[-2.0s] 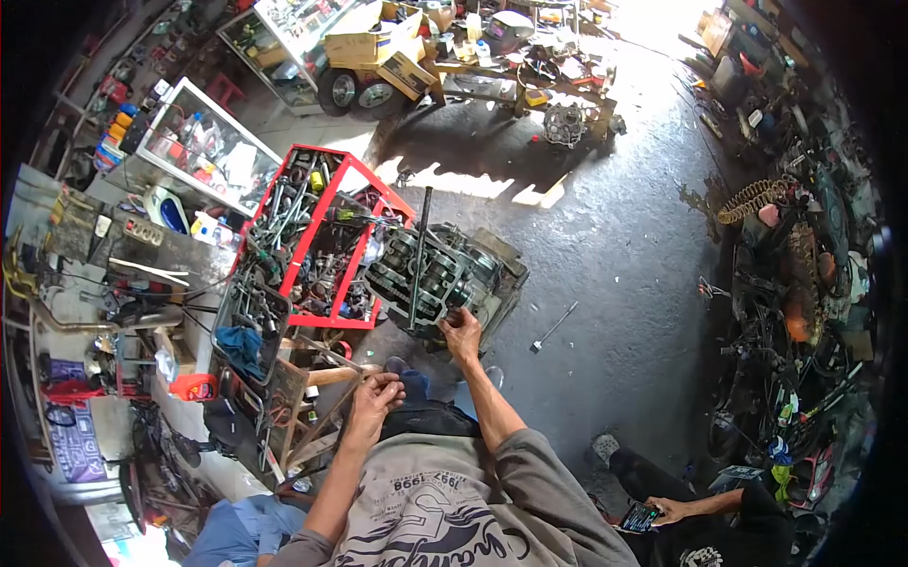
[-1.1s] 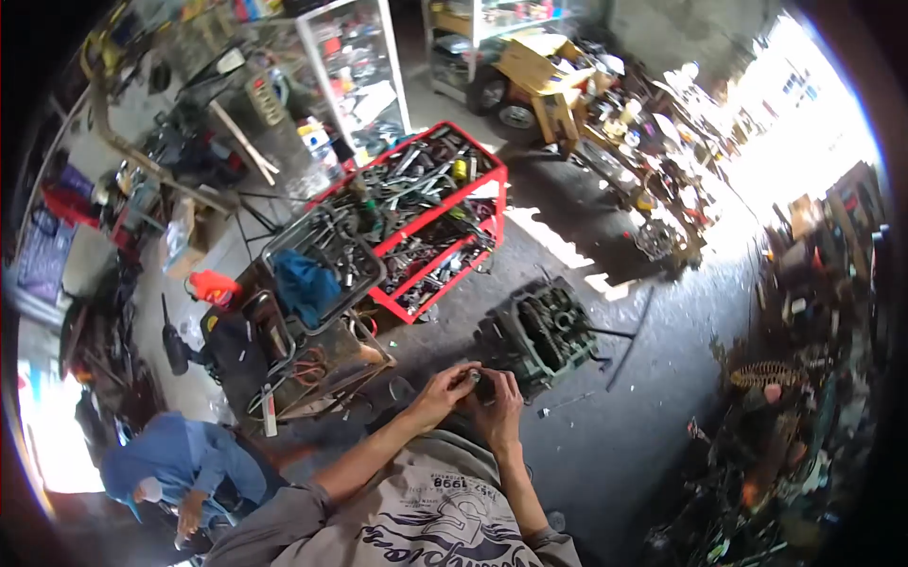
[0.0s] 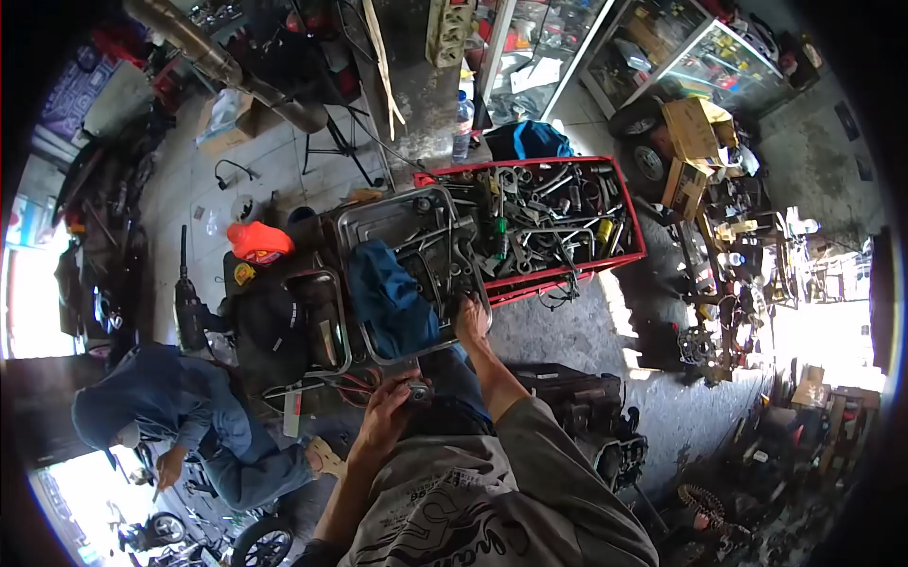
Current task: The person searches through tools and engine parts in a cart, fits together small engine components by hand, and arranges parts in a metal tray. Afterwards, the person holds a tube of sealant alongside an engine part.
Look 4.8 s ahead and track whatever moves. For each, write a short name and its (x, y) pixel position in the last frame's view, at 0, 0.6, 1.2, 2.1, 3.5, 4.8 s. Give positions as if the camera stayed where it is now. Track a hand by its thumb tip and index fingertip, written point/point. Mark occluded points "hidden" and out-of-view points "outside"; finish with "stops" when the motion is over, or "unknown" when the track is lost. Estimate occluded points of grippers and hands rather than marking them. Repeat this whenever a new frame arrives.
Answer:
small silver cylindrical engine part: (420, 388) (445, 363) (436, 360) hidden hidden hidden
blue cloth: (390, 301) (390, 301) (390, 301) (382, 295) (318, 307) (314, 301)
left hand: (404, 390)/(414, 372) (431, 358)/(440, 344) (422, 361)/(432, 346) (380, 329)/(377, 330) (299, 351)/(274, 355) (403, 304)/(396, 284)
right hand: (462, 303)/(459, 296) (474, 307)/(471, 300) (468, 295)/(466, 287) (415, 304)/(432, 301) (411, 235)/(405, 228) (448, 307)/(446, 297)

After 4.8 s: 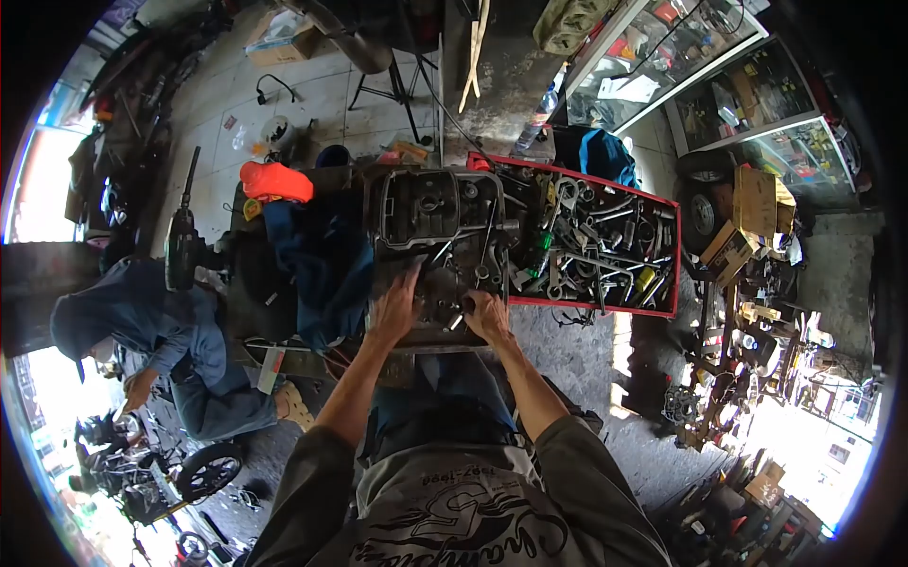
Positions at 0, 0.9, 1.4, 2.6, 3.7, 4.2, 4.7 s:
long black chain guide: hidden hidden (422, 327) (446, 336) stops
left hand: (418, 298)/(417, 273) (414, 328)/(415, 311) (413, 352)/(417, 338) (414, 343)/(418, 329) (419, 316)/(416, 308) (422, 265)/(428, 244) (431, 276)/(431, 267)
right hand: (464, 311)/(465, 299) (505, 309)/(501, 310) (445, 286)/(442, 277) (462, 286)/(466, 287) (516, 334)/(511, 330) (519, 346)/(520, 336) (526, 356)/(530, 345)

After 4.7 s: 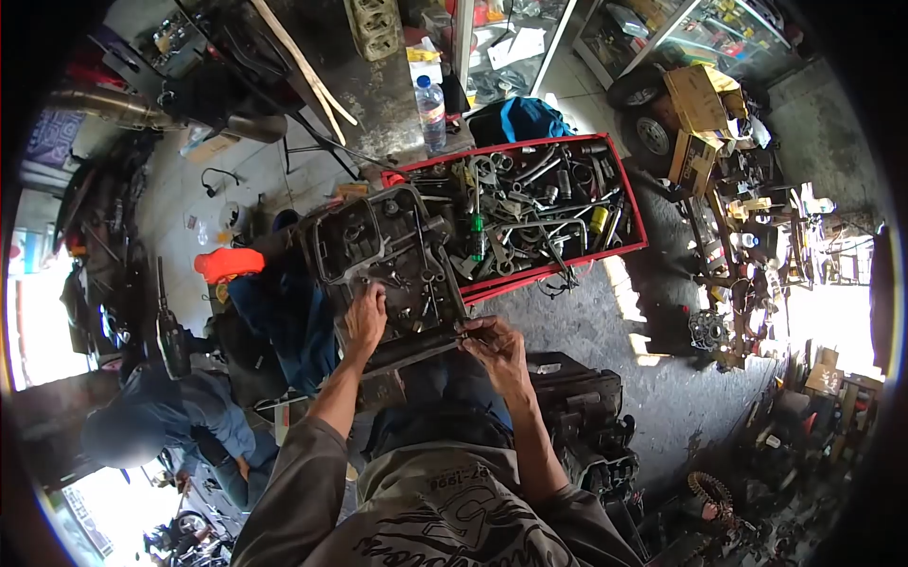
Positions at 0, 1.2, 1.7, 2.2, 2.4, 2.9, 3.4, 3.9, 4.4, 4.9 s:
small silver cylindrical engine part: hidden (378, 363) (349, 294) (296, 370) (311, 393) (320, 390) (330, 387) (327, 378) (333, 381) (339, 297)
grey metal valve cover: (352, 238) (352, 238) (351, 236) (297, 302) (304, 328) (317, 349) (325, 320) (323, 311) (326, 315) (343, 240)
left hand: (379, 296)/(378, 288) (379, 357)/(379, 352) (336, 270)/(345, 275) (286, 354)/(291, 353) (296, 378)/(306, 370) (313, 402)/(316, 396) (313, 370)/(322, 366) (315, 361)/(325, 358) (323, 368)/(326, 366) (334, 278)/(337, 278)
right hand: (469, 339)/(469, 326) (406, 357)/(407, 351) (433, 312)/(430, 310) (449, 305)/(439, 294) (431, 284)/(424, 284) (401, 273)/(403, 276) (427, 249)/(442, 240) (384, 275)/(384, 249) (449, 308)/(452, 301) (464, 311)/(471, 313)

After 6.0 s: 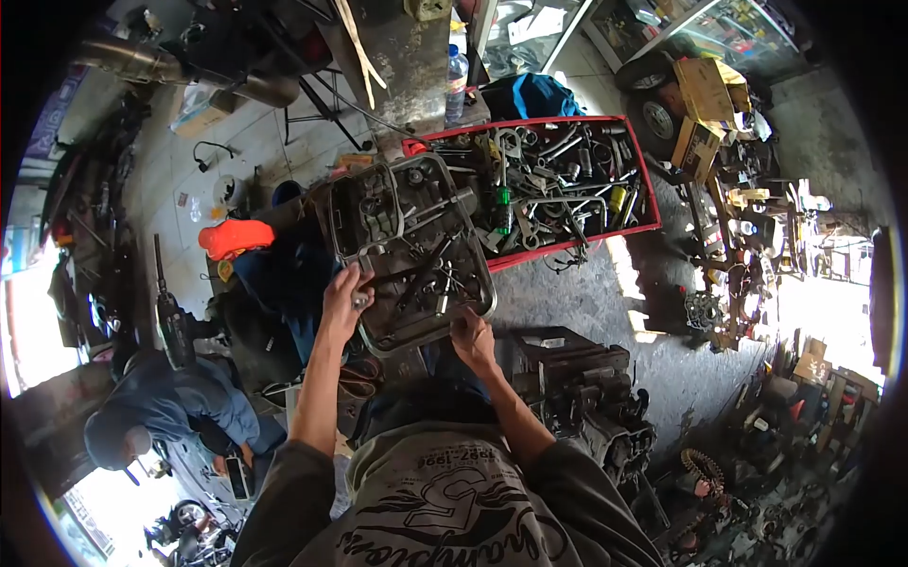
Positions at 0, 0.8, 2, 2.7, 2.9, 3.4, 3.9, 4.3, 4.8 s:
blue cloth: (288, 288) (267, 334) (323, 462) (318, 470) (312, 470) (312, 457) (273, 351) (299, 305) (299, 305)
black cap: hidden hidden (258, 336) (241, 363) (226, 375) (263, 341) (248, 323) stops
left hand: (352, 266)/(359, 264) (258, 366)/(256, 363) (326, 480)/(314, 461) (328, 496)/(311, 476) (311, 490)/(303, 477) (304, 480)/(298, 466) (276, 376)/(263, 367) (313, 347)/(290, 329) (413, 296)/(401, 262)
right hand: (458, 321)/(456, 310) (436, 367)/(428, 351) (333, 359)/(334, 350) (279, 382)/(290, 384) (270, 400)/(283, 400) (299, 374)/(307, 358) (396, 352)/(394, 349) (456, 311)/(457, 308) (469, 291)/(468, 278)

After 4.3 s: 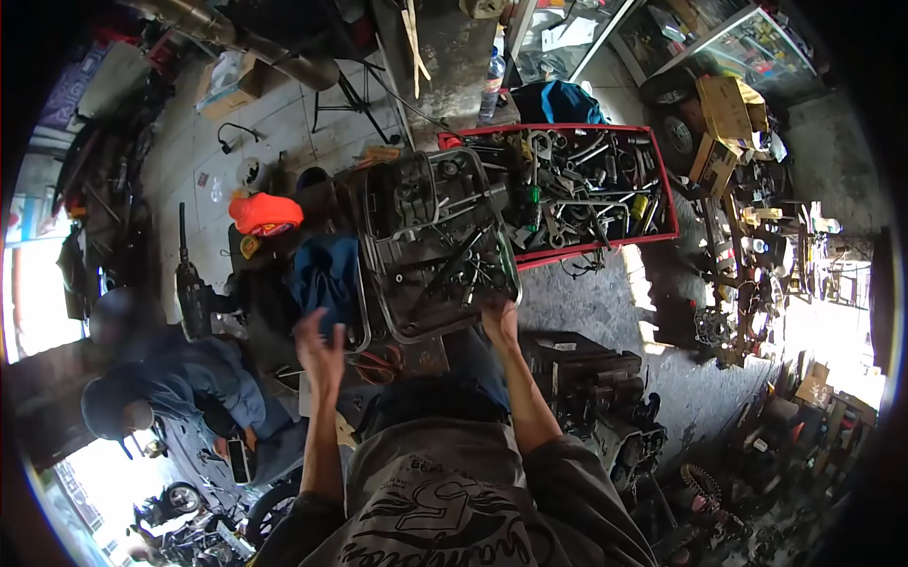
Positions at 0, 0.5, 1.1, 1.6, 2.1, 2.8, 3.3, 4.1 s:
small silver cylindrical engine part: hidden hidden hidden hidden hidden (458, 305) (446, 322) (409, 422)
left hand: (339, 327)/(316, 306) (440, 285)/(430, 251) (433, 268)/(419, 240) (431, 270)/(417, 241) (425, 265)/(413, 247) (442, 303)/(452, 287) (448, 323)/(439, 307) (410, 464)/(395, 404)
right hand: (481, 302)/(482, 301) (496, 284)/(495, 271) (478, 294)/(467, 274) (509, 279)/(501, 274) (510, 272)/(504, 268) (480, 269)/(479, 253) (500, 302)/(504, 286) (448, 429)/(444, 414)

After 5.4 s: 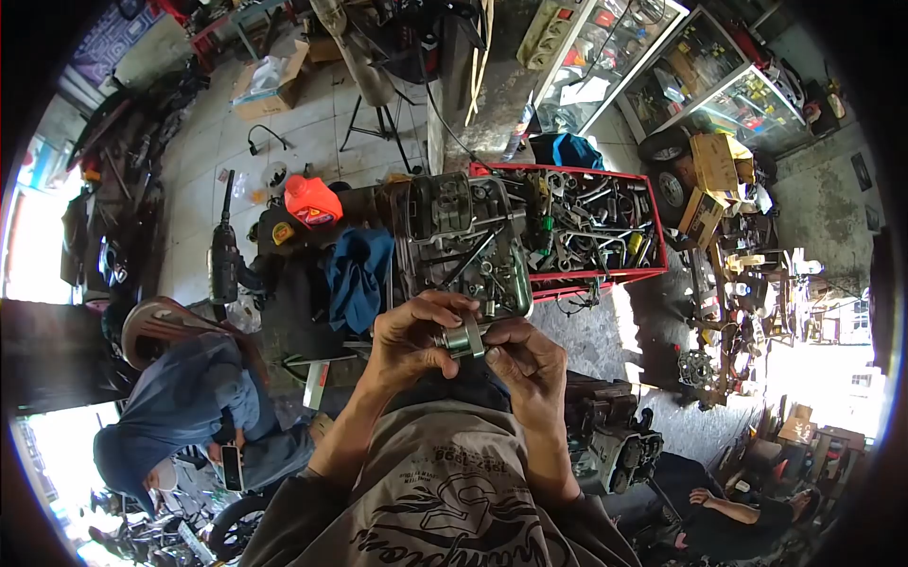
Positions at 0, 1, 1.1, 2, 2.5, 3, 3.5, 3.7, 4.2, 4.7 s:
small silver cylindrical engine part: (463, 340) (454, 350) (456, 343) (475, 326) (478, 320) (472, 317) (481, 315) (484, 313) (494, 310) (460, 416)
small metal bolt: hidden hidden hidden hidden hidden hidden hidden (520, 284) (511, 292) (484, 401)
left hand: (451, 373)/(454, 322) (441, 345)/(453, 338) (444, 342)/(455, 331) (457, 323)/(471, 317) (462, 315)/(474, 308) (457, 312)/(468, 307) (496, 293)/(497, 297) (464, 300)/(468, 305) (479, 299)/(493, 296) (436, 405)/(456, 384)
right hand: (490, 351)/(489, 342) (510, 315)/(509, 317) (507, 310)/(509, 312) (503, 294)/(504, 286) (502, 298)/(511, 290) (509, 294)/(510, 299) (510, 295)/(507, 300) (520, 286)/(516, 285) (519, 300)/(516, 289) (498, 412)/(500, 401)

